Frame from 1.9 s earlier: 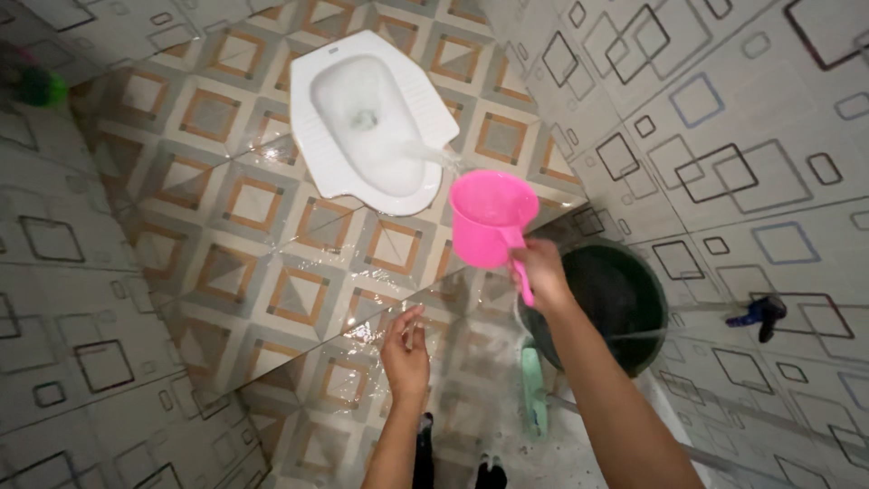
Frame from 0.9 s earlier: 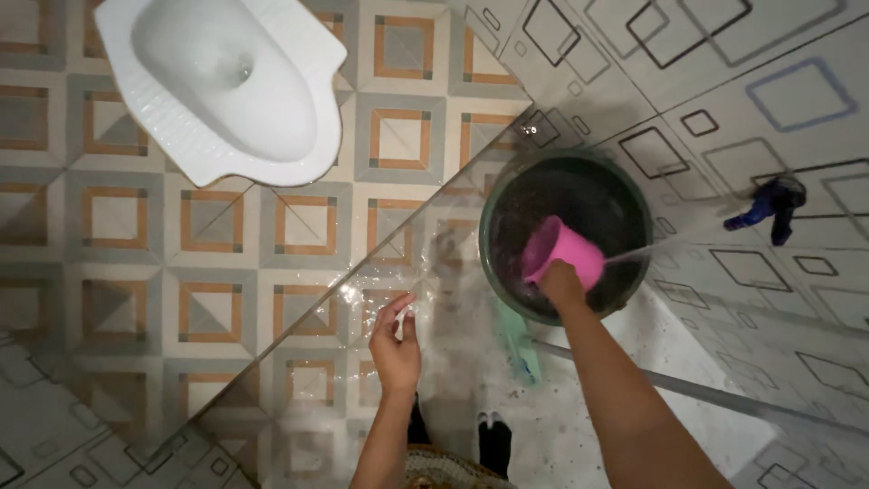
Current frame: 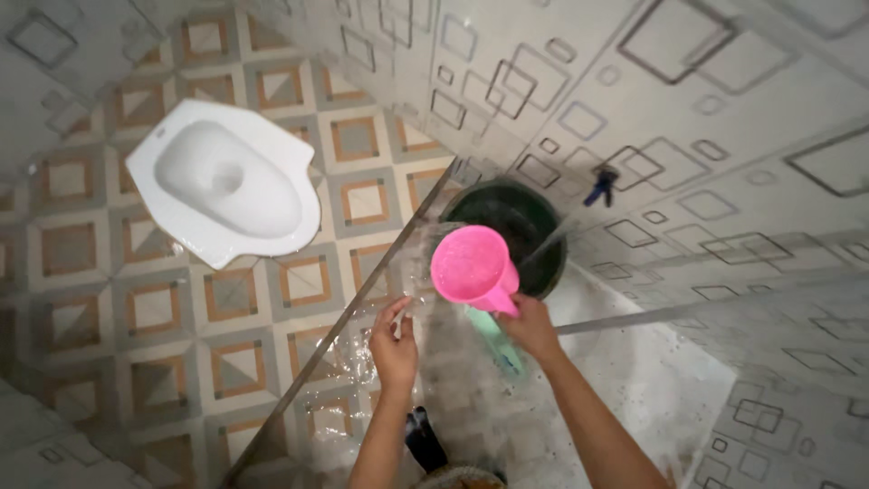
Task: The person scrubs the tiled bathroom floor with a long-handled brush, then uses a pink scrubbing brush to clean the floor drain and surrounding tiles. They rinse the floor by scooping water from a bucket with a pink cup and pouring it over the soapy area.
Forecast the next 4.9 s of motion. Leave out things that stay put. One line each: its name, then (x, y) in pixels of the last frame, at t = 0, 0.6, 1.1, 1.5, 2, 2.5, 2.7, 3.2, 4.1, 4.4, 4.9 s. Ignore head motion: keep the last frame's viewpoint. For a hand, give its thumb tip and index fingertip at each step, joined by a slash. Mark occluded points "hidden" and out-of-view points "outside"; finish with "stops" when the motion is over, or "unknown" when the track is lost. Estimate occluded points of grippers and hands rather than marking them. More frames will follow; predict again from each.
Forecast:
pink plastic water scoop: (474, 269) (516, 436) outside outside outside outside outside outside outside outside outside
left hand: (407, 317)/(406, 297) (448, 441)/(451, 417) outside outside outside outside outside outside outside outside outside
right hand: (499, 315)/(502, 304) outside/(544, 480) outside outside outside outside outside outside outside outside outside

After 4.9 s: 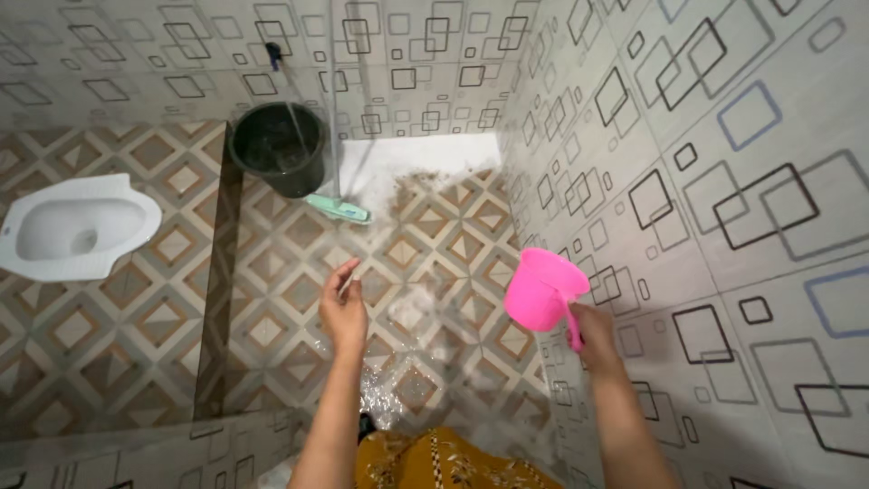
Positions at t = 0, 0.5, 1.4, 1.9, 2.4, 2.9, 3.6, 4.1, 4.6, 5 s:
pink plastic water scoop: (545, 291) (470, 254) (350, 154) (321, 152) (325, 171) (293, 172) (325, 126) (310, 125) (373, 177) (427, 126)
left hand: (356, 278)/(353, 262) (272, 265)/(267, 252) (212, 175)/(209, 165) (236, 171)/(234, 163) (243, 185)/(242, 178) (246, 188)/(243, 176) (241, 139)/(241, 129) (251, 142)/(253, 132) (286, 139)/(288, 127) (314, 101)/(318, 92)
right hand: (572, 302)/(567, 313) (498, 265)/(494, 272) (372, 160)/(375, 169) (330, 179)/(332, 178) (328, 191)/(333, 196) (311, 193)/(312, 191) (327, 136)/(329, 136) (318, 151)/(320, 150) (379, 187)/(376, 189) (429, 133)/(427, 136)

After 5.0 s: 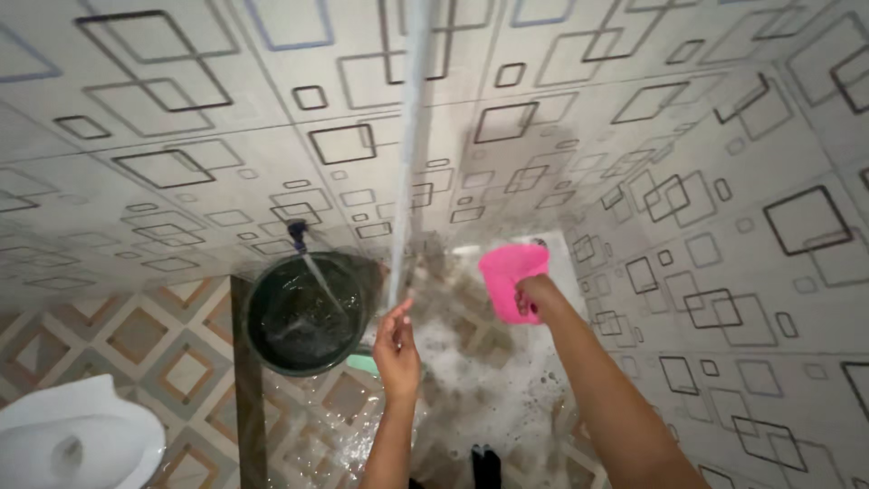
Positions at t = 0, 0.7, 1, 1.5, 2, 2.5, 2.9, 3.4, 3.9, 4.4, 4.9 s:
pink plastic water scoop: (515, 281) (602, 274) (628, 238) (642, 270) (640, 277) (643, 289) (518, 338) (388, 363) (339, 326) (353, 309) (353, 309)
left hand: (406, 324)/(407, 307) (450, 312)/(450, 297) (448, 317)/(448, 299) (457, 315)/(458, 300) (464, 322)/(466, 306) (463, 326)/(465, 311) (410, 343)/(409, 327) (317, 401)/(313, 383) outside outside unknown
right hand: (516, 289)/(518, 296) (627, 253)/(620, 255) (646, 209)/(645, 206) (668, 236)/(664, 236) (649, 240)/(646, 238) (641, 274)/(644, 267) (535, 345)/(532, 340) (416, 377)/(403, 374) (329, 329)/(321, 329) (172, 485)/outside unknown

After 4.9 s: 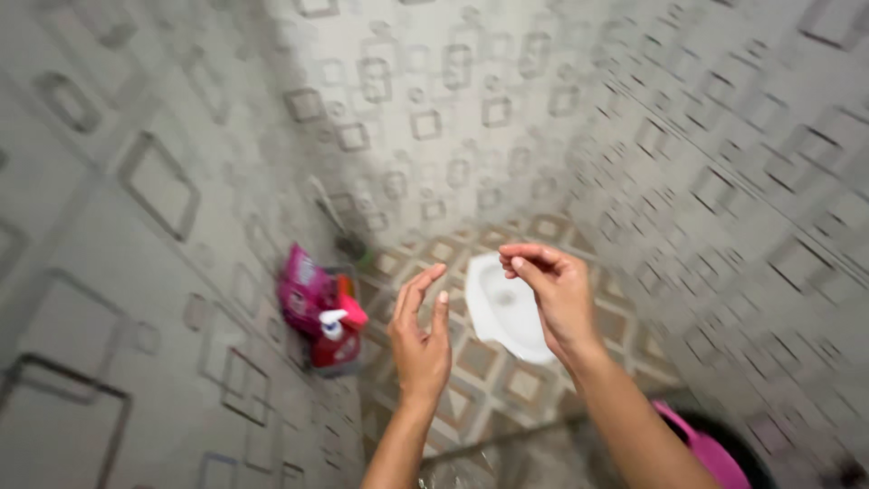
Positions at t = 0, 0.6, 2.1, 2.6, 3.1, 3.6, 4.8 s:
pink hand scrubbing brush: (352, 311) hidden (385, 329) (398, 302) (411, 283) (496, 273) outside
left hand: (443, 293)/(439, 268) (223, 337)/(205, 283) (315, 329)/(308, 316) (341, 320)/(335, 308) (369, 309)/(363, 298) (485, 276)/(465, 261) outside
right hand: (515, 262)/(507, 250) (371, 269)/(352, 251) (382, 323)/(377, 314) (404, 325)/(393, 301) (435, 279)/(425, 273) (513, 282)/(514, 274) outside

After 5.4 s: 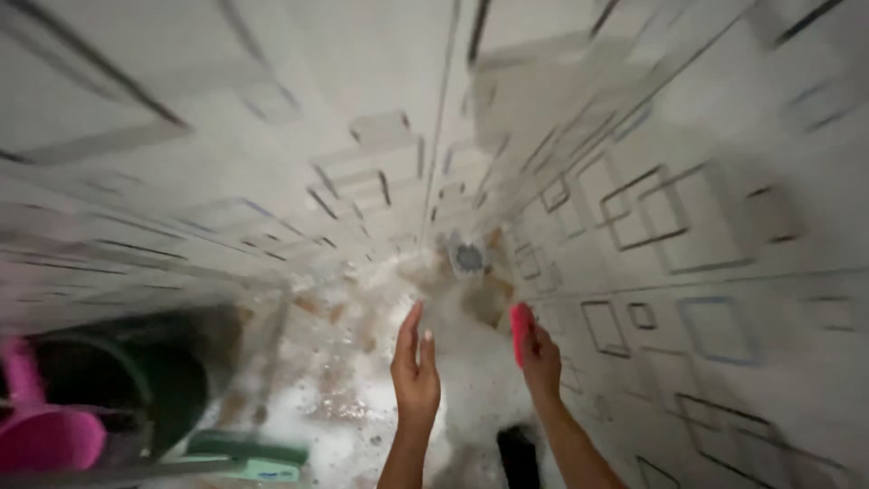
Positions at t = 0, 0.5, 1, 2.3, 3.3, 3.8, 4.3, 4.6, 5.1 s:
pink hand scrubbing brush: (523, 336) (491, 277) (473, 261) (493, 310) (497, 319) (476, 270) (471, 278) (456, 289) (456, 289)
left hand: (429, 337)/(418, 309) (434, 312)/(429, 294) (432, 311)/(429, 294) (430, 311)/(430, 295) (436, 308)/(437, 292) (437, 311)/(439, 294) (439, 310)/(441, 294) (439, 310)/(442, 294) (439, 301)/(443, 285)
right hand: (522, 332)/(524, 327) (493, 286)/(497, 271) (477, 273)/(486, 254) (497, 315)/(516, 298) (500, 318)/(517, 302) (486, 255)/(498, 239) (474, 284)/(488, 270) (492, 259)/(500, 237) (493, 266)/(503, 238)

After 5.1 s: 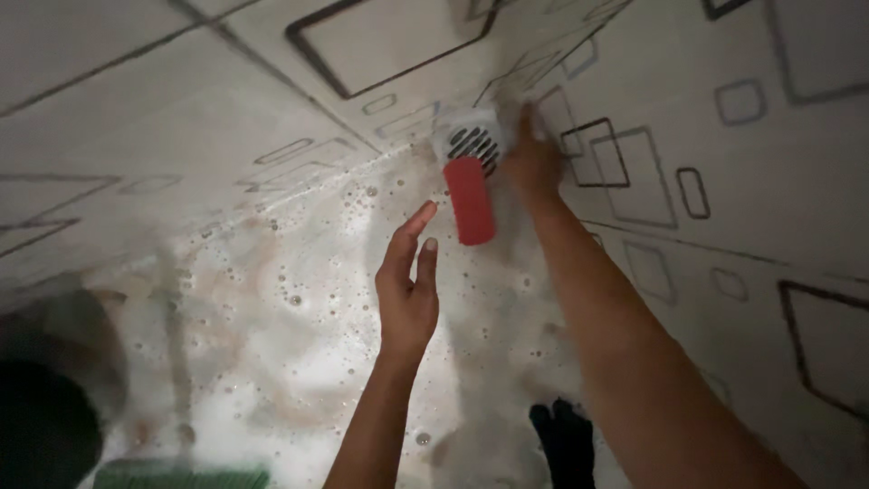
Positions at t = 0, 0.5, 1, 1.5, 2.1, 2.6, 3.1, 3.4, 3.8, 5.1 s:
pink hand scrubbing brush: (468, 200) (468, 200) (468, 200) (490, 195) (515, 187) (510, 200) (535, 252) (509, 341) hidden hidden
left hand: (432, 242)/(432, 208) (425, 255)/(424, 223) (435, 222)/(434, 191) (421, 222)/(416, 190) (423, 230)/(421, 198) (406, 229)/(403, 197) (372, 277)/(367, 237) (362, 456)/(345, 393) outside unknown
right hand: (509, 157)/(519, 103) (494, 164)/(508, 112) (513, 148)/(523, 100) (480, 204)/(501, 180) (516, 202)/(510, 166) (512, 200)/(519, 182) (534, 281)/(536, 247) (514, 339)/(534, 290) outside unknown

